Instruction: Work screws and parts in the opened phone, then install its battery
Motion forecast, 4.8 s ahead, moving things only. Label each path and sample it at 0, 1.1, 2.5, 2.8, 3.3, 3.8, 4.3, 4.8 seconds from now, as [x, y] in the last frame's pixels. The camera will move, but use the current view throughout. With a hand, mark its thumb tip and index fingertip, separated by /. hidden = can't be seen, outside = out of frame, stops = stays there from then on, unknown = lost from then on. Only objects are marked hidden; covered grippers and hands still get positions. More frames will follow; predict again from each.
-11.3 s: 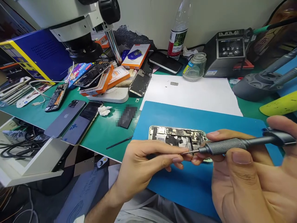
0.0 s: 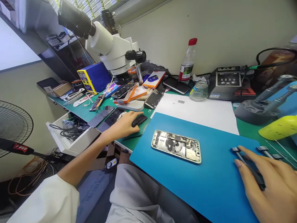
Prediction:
dark grey precision screwdriver: [251, 167] [251, 174] stops
black phone battery: [139, 120] [133, 119] [133, 125] stops
left hand: [143, 126]/[143, 116] [132, 115]/[128, 108] [156, 140]/[161, 142] [156, 144]/[163, 146] [160, 151]/[166, 146] [160, 142]/[167, 144] [171, 144]/[171, 142] [162, 145]/[167, 135]

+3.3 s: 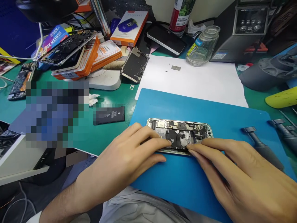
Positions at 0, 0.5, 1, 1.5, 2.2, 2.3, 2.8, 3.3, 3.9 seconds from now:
left hand: [163, 154]/[170, 144] [167, 148]/[178, 146] [192, 152]/[195, 151] [166, 147]/[175, 130] [165, 150]/[170, 150] [164, 150]/[170, 151] [148, 154]/[164, 157] [160, 155]/[165, 159] [161, 149]/[167, 152]
right hand: [201, 153]/[192, 143] [201, 160]/[193, 147] [204, 156]/[200, 150] [197, 153]/[188, 144] [206, 156]/[185, 144] [206, 154]/[183, 144] [195, 162]/[185, 148] [193, 152]/[188, 159] [193, 158]/[187, 156]

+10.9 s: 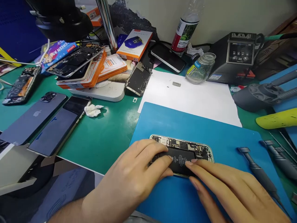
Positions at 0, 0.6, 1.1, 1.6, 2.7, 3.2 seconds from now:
black phone battery: [174, 161] [174, 159] [175, 160] [174, 160] [179, 156] [175, 159]
left hand: [171, 167]/[171, 156] [158, 168]/[166, 159] [154, 172]/[165, 165] [158, 170]/[168, 157] [165, 158]/[165, 153] [154, 163]/[164, 166]
right hand: [198, 175]/[190, 163] [203, 175]/[191, 162] [205, 173]/[190, 164] [213, 186]/[190, 165] [208, 177]/[198, 159] unknown

